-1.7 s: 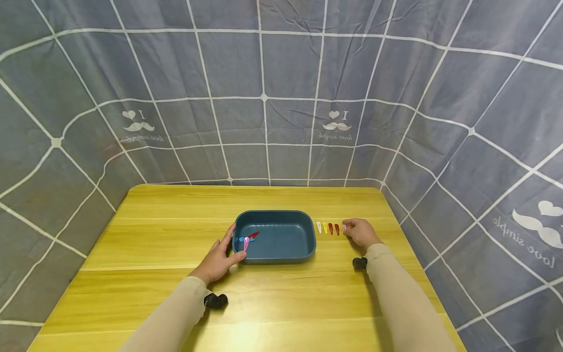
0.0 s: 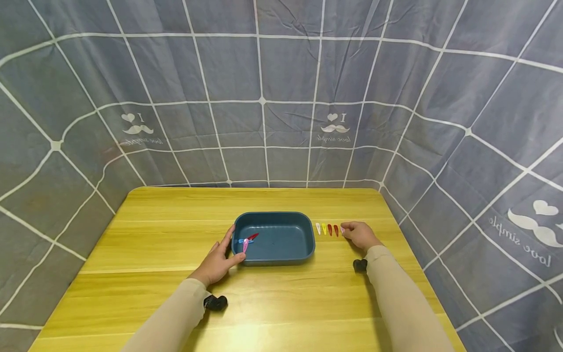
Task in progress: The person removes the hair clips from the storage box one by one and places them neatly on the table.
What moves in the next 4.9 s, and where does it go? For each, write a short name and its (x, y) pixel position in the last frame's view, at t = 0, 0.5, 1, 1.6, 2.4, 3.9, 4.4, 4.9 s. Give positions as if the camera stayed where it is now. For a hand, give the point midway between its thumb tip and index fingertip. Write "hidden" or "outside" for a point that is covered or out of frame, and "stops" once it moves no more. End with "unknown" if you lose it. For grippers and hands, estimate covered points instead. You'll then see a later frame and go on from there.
right hand: (340, 230) (339, 230) (340, 230) (339, 227) (313, 206) (241, 237) (239, 246) (241, 247)

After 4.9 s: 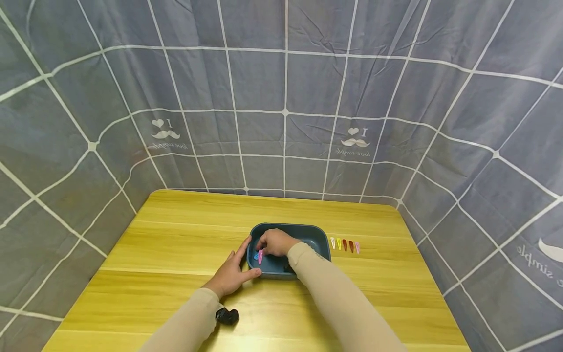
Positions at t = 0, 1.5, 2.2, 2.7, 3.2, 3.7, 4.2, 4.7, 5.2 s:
bright pink hair clip: (260, 256) (260, 253) (263, 248) (271, 239) (279, 232) (285, 228) (301, 219) (311, 218) (310, 217)
right hand: (256, 254) (260, 251) (265, 245) (268, 238) (276, 230) (281, 227) (296, 221) (303, 219) (304, 217)

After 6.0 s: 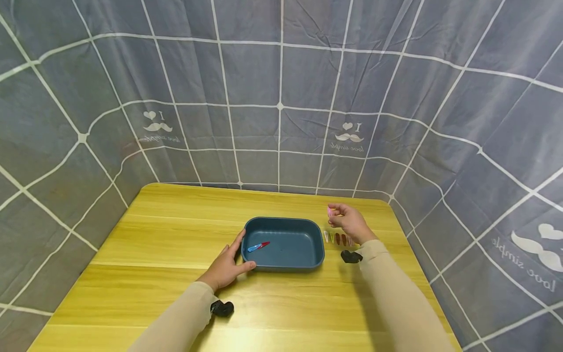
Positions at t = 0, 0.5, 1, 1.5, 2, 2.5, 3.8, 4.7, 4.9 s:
bright pink hair clip: (331, 212) (356, 223) (360, 235) (358, 235) (358, 236) (358, 236) (361, 243) stops
right hand: (327, 213) (353, 221) (357, 235) stops

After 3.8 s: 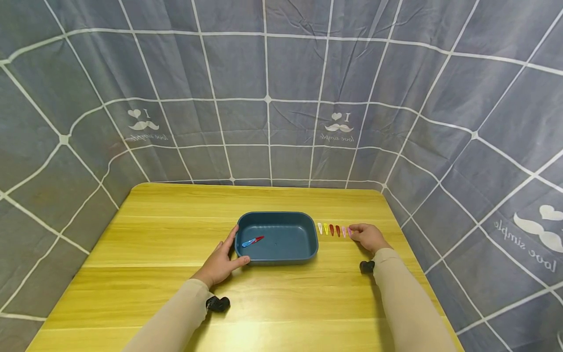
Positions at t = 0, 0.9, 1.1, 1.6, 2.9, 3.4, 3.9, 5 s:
right hand: (348, 232) (346, 232) (347, 229) (330, 212) (250, 230) (248, 239) stops

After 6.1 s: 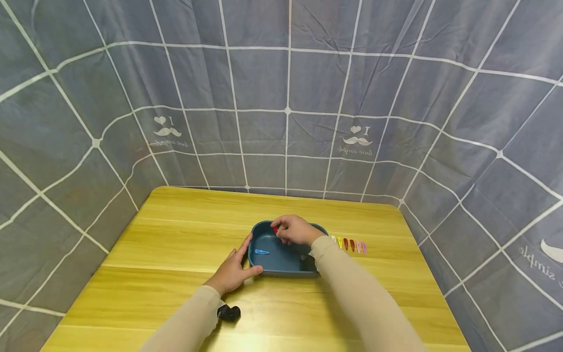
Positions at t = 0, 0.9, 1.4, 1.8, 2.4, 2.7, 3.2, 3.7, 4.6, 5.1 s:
red hair clip: (276, 231) (308, 215) (346, 215) (370, 227) (372, 240) (371, 242) stops
right hand: (271, 231) (303, 216) (342, 215) (367, 228) (370, 241) (370, 244) stops

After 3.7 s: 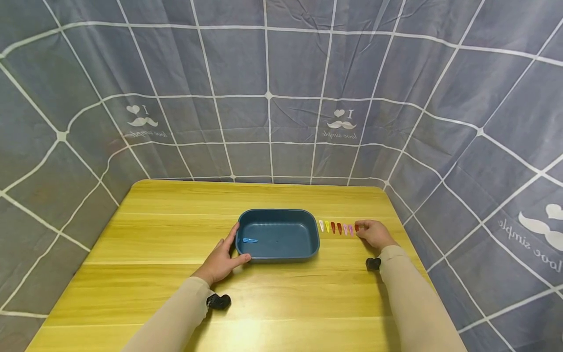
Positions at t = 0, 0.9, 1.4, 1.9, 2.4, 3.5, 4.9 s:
right hand: (354, 230) (354, 230) (354, 230) (354, 230) (354, 230) (343, 210) (261, 218)

